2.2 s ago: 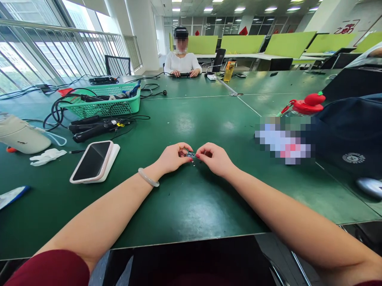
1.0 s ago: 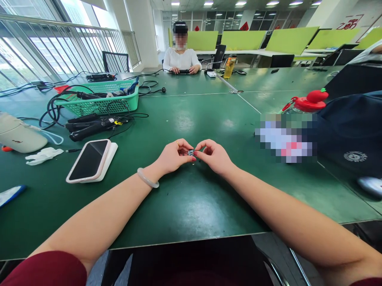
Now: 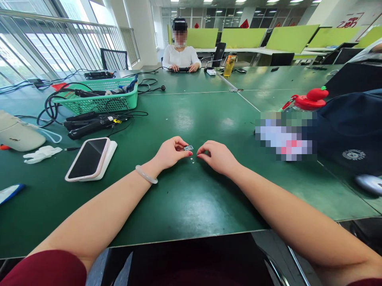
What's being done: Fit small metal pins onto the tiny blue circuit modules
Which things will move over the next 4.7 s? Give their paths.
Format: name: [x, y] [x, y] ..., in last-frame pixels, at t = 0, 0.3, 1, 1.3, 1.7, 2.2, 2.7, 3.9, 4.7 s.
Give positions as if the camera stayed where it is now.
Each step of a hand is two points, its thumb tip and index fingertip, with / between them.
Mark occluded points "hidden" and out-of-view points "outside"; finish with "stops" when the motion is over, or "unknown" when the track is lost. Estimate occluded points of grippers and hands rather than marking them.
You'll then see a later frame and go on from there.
tiny blue circuit module: [189, 149] [190, 149] [183, 141] [183, 140] [187, 147] [191, 154] [188, 147] [186, 147] [182, 148]
left hand: [193, 154]/[187, 147] [196, 155]/[188, 149] [189, 143]/[181, 141] [188, 143]/[181, 140] [192, 151]/[186, 145] [196, 161]/[190, 153] [192, 153]/[187, 147] [190, 153]/[186, 147] [187, 152]/[182, 146]
right hand: [199, 156]/[199, 156] [197, 151]/[195, 150] [197, 151]/[191, 146] [193, 156]/[188, 154] [197, 155]/[198, 156] [196, 151]/[194, 153] [197, 150]/[195, 150] [193, 158]/[192, 157] [196, 155]/[194, 156]

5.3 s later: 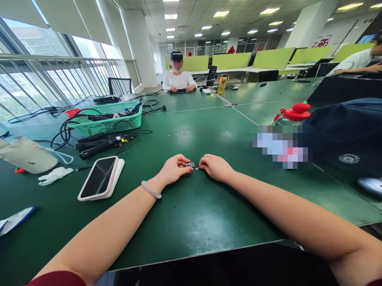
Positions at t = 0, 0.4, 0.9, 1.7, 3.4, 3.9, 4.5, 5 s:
left hand: [193, 171]/[188, 164] [194, 173]/[188, 166] [194, 175]/[189, 168] [193, 167]/[192, 161] [141, 156]/[141, 157] [145, 153]/[146, 154] [190, 165]/[192, 163] [189, 167]/[191, 162]
right hand: [200, 167]/[201, 169] [198, 163]/[196, 165] [195, 168]/[194, 169] [193, 170]/[194, 166] [193, 169]/[199, 173] [192, 172]/[198, 175] [198, 163]/[195, 163] [199, 164]/[199, 163]

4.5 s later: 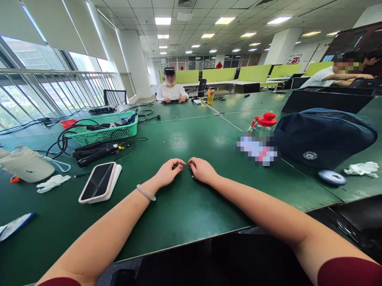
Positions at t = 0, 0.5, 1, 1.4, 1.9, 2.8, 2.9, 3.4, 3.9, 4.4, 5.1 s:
right hand: [191, 165]/[189, 165] [192, 166]/[192, 165] [192, 164]/[194, 166] [192, 161]/[193, 163] [192, 165]/[190, 166] [193, 163]/[190, 164] [193, 163]/[190, 163] [191, 166]/[189, 166] [191, 168]/[190, 168] [191, 166]/[190, 167] [196, 171]/[197, 172]

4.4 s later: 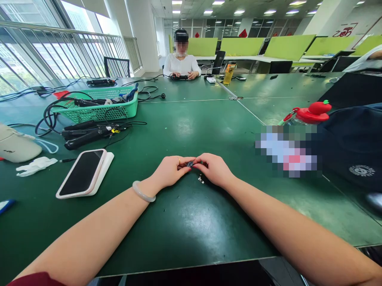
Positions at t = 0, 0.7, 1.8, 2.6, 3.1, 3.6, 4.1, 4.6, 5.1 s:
tiny blue circuit module: [190, 164] [183, 159] [189, 166] [187, 163] [189, 165] [188, 169] [182, 157] [181, 156] [188, 164]
left hand: [189, 169]/[195, 159] [184, 163]/[187, 155] [191, 170]/[189, 164] [189, 169]/[187, 162] [190, 171]/[188, 165] [191, 174]/[190, 167] [184, 160]/[182, 155] [183, 159]/[182, 154] [192, 169]/[189, 161]
right hand: [195, 165]/[193, 166] [200, 172]/[201, 172] [197, 166]/[196, 167] [203, 176]/[201, 179] [207, 177]/[207, 181] [194, 168]/[193, 170] [190, 174]/[187, 171] [184, 181]/[184, 182] [196, 164]/[195, 165]

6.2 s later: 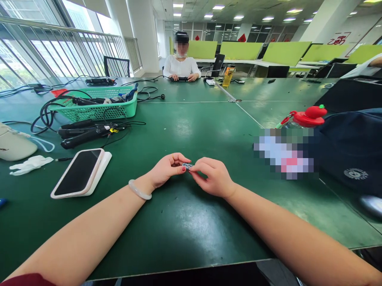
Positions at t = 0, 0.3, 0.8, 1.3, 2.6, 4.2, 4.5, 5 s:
tiny blue circuit module: [187, 166] [187, 166] [187, 165] [188, 165] [190, 167] [186, 165] [173, 160] hidden
small metal pin: [202, 185] [202, 185] [202, 185] [197, 186] [199, 172] hidden hidden hidden
left hand: [189, 170]/[188, 163] [189, 169]/[188, 164] [191, 168]/[187, 162] [191, 169]/[188, 163] [192, 173]/[188, 166] [192, 166]/[194, 162] [177, 162]/[179, 157] unknown
right hand: [193, 171]/[191, 172] [193, 173]/[192, 173] [193, 171]/[193, 168] [199, 185]/[201, 184] [206, 171]/[206, 174] [187, 169]/[192, 170] [191, 167]/[192, 168] [197, 164]/[197, 166]

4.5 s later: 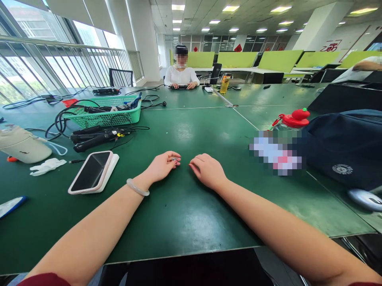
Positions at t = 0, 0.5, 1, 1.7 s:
tiny blue circuit module: [175, 159] hidden hidden [165, 155]

